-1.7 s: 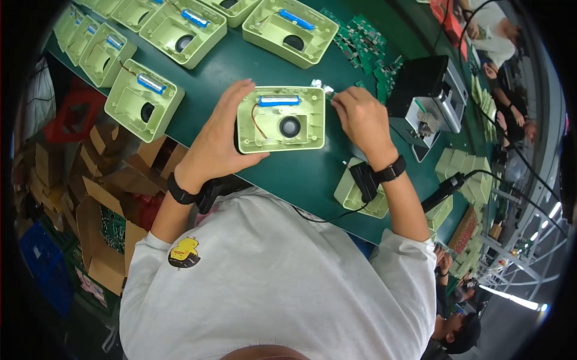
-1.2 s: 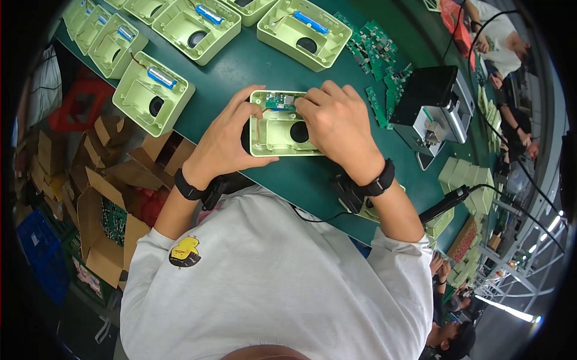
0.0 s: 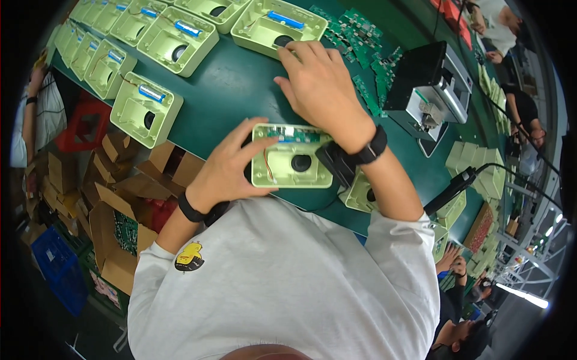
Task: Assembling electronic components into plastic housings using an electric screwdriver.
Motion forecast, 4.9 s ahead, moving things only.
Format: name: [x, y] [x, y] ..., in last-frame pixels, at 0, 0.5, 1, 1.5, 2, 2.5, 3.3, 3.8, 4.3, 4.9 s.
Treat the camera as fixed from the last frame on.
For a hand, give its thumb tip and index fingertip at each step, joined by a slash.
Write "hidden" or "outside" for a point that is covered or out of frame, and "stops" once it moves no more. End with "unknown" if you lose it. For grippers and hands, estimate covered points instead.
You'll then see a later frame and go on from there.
light green plastic speaker housing: [292, 157] [301, 181] stops
light green plastic speaker housing: [278, 29] [284, 75] [290, 91] [293, 98] [291, 99] [292, 99] [275, 98] [268, 95] [277, 88] [299, 95]
black electric screwdriver: [450, 191] [450, 191] [450, 191] [450, 191] [450, 191] [450, 191] [450, 191] [450, 191] [465, 184] [448, 184]
green circuit board: [292, 134] [302, 155] [302, 155] [302, 155] [302, 155] [302, 155] [302, 155] [302, 155] [302, 155] hidden
green circuit board: [365, 94] [358, 85] [342, 97] [342, 102] [349, 107] [346, 64] [276, 75] [265, 67] [275, 66] [289, 75]
left hand: [271, 185]/[276, 140] [266, 106]/[265, 45] [262, 122]/[272, 59] [269, 131]/[262, 63] [268, 132]/[259, 64] [269, 131]/[260, 65] [256, 126]/[267, 82] [249, 115]/[266, 73] [256, 69]/[257, 59] [334, 161]/[356, 132]
right hand: [285, 76]/[288, 68] [361, 100]/[364, 92] [347, 111]/[349, 107] [354, 105]/[345, 95] [366, 110]/[364, 108] [368, 75]/[372, 72] [300, 86]/[303, 83] [295, 83]/[296, 79] [464, 168]/[475, 168] [441, 182]/[442, 183]

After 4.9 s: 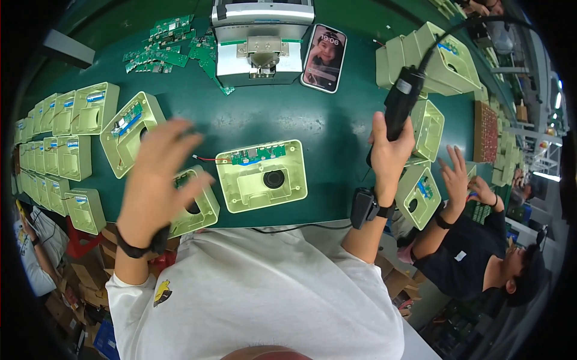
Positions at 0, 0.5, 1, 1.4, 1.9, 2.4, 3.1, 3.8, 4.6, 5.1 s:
light green plastic speaker housing: [261, 175] [261, 142] [260, 125] [262, 127] [254, 131] [247, 133] [266, 125] [282, 129] [299, 134] [410, 143]
black electric screwdriver: [399, 106] [473, 140] outside outside [288, 36] [258, 43] outside [360, 63] [460, 153] [474, 172]
left hand: [196, 176]/[192, 137] [231, 179]/[235, 124] [233, 162]/[229, 108] [235, 162]/[226, 90] [236, 165]/[223, 88] stops
right hand: [377, 112]/[384, 111] [488, 123]/[468, 94] outside outside/[253, 9] [207, 74]/[218, 69] [185, 93]/[195, 75] [264, 5]/[274, 12] [293, 59]/[293, 64] [480, 168]/[438, 120] [502, 184]/[468, 152]

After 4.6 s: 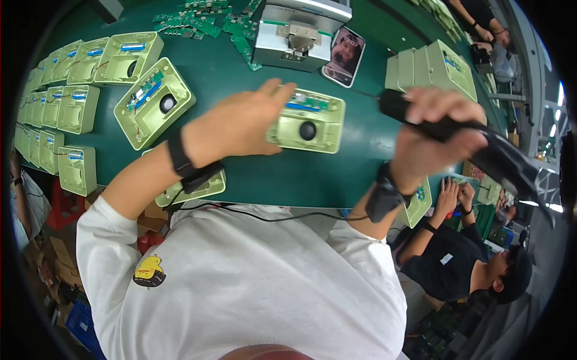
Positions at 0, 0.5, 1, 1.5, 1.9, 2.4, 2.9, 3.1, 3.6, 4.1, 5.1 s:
light green plastic speaker housing: [200, 185] [194, 166] [283, 126] [280, 109] [276, 108] [265, 108] [270, 107] [272, 107] [272, 105] [341, 138] [341, 138]
light green plastic speaker housing: [154, 103] [154, 103] [154, 103] [154, 103] [154, 103] [154, 103] [154, 103] [154, 103] [154, 103] [154, 103] [263, 126]
light green plastic speaker housing: [307, 121] [409, 141] stops
black electric screwdriver: [460, 137] [469, 159] [452, 42] [393, 5] [360, 42] [336, 50] [384, 16] [388, 47] [386, 74] [409, 20] [345, 79]
green circuit board: hidden [193, 145] [285, 106] [281, 88] [275, 88] [263, 87] [273, 88] [278, 89] [279, 89] [334, 105] hidden
green circuit board: [145, 90] [145, 90] [145, 90] [145, 90] [145, 90] [145, 90] [145, 90] [145, 90] [145, 90] [145, 90] [257, 105]
left hand: [280, 146]/[294, 88] [189, 189]/[189, 136] [256, 154]/[276, 96] [260, 143]/[254, 69] [262, 145]/[249, 66] [264, 143]/[250, 65] unknown
right hand: [478, 140]/[445, 105] [494, 164]/[466, 137] [444, 18]/[416, 15] outside [305, 29]/[304, 38] [269, 53]/[281, 55] outside/[341, 3] [359, 28]/[347, 35] [357, 61]/[347, 64] outside/[364, 2] [292, 78]/[299, 74]

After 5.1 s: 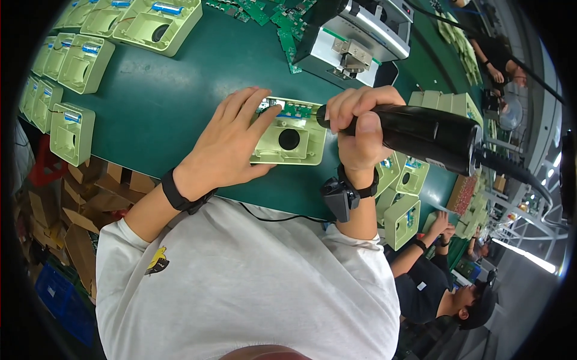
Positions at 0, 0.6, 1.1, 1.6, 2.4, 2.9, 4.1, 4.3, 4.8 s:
light green plastic speaker housing: [288, 132] [307, 131] [313, 131] [309, 132] [316, 137] [387, 181] stops
light green plastic speaker housing: [158, 22] [158, 22] [158, 22] [158, 22] [158, 22] [158, 22] [158, 22] [158, 22] [236, 161]
black electric screwdriver: [404, 131] [465, 105] [453, 89] [410, 117] [453, 230] [431, 295] [381, 77] stops
green circuit board: [288, 110] [314, 113] [320, 113] [309, 109] [322, 117] [399, 173] [398, 165] stops
green circuit board: hidden hidden hidden hidden hidden hidden [274, 55] [247, 98] [234, 137]
left hand: [265, 157]/[275, 108] [278, 159]/[288, 76] [283, 158]/[294, 75] [285, 158]/[294, 76] [287, 161]/[294, 82] [352, 164]/[371, 128] [257, 46]/[269, 37] [222, 93]/[219, 86] [213, 165]/[212, 143]
right hand: [363, 116]/[358, 106] [443, 80]/[426, 74] [437, 56]/[420, 56] [364, 99]/[358, 96] [460, 246]/[443, 207] [434, 327]/[437, 291] [323, 127]/[348, 116] [269, 127]/[274, 114] [253, 146]/[255, 142]

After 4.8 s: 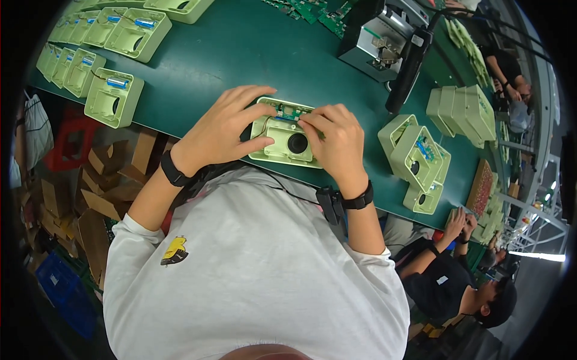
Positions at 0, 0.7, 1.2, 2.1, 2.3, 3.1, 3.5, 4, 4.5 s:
light green plastic speaker housing: [288, 135] [292, 125] [335, 101] [339, 92] [335, 89] [335, 88] [340, 92] stops
black electric screwdriver: [408, 69] [408, 69] [442, 72] [432, 56] [418, 52] [419, 43] [464, 60] [441, 86] [441, 94]
green circuit board: [288, 112] [292, 102] [341, 83] [343, 73] [339, 71] [341, 72] [348, 77] stops
left hand: [267, 137]/[268, 115] [269, 137]/[281, 104] [304, 120]/[324, 82] [312, 117]/[335, 61] [312, 118]/[333, 54] [311, 116]/[333, 48] stops
right hand: [304, 124]/[306, 119] [314, 109]/[319, 106] [423, 63]/[429, 66] [400, 46]/[402, 40] [379, 41]/[388, 37] [383, 32]/[387, 33] [456, 37]/[455, 37] [425, 71]/[427, 67] [428, 79]/[428, 75]

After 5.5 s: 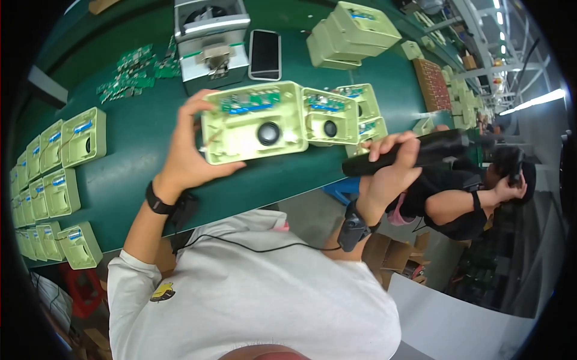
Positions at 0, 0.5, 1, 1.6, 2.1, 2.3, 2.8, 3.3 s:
light green plastic speaker housing: [254, 122] [335, 110] [378, 105] stops
light green plastic speaker housing: [84, 137] [84, 137] [84, 137] [88, 132] [131, 152] [143, 169] [150, 171] [158, 169]
black electric screwdriver: [410, 152] [378, 157] [405, 158] [317, 80] [317, 87] stops
green circuit board: [250, 100] [330, 92] [378, 93] stops
green circuit board: hidden hidden hidden hidden [166, 50] [167, 65] [169, 99] [173, 125]
left hand: [242, 162]/[218, 106] [320, 148]/[309, 100] [369, 134]/[365, 89] [81, 147]/[68, 133] [133, 164]/[108, 152] [148, 195]/[120, 166] [152, 198]/[126, 151] [157, 199]/[136, 169]
right hand: [412, 137]/[395, 137] [370, 143]/[366, 150] [405, 140]/[397, 143] [303, 83]/[312, 81] [165, 79]/[160, 75] [179, 75]/[178, 72] [177, 88]/[176, 87] [185, 126]/[186, 121]

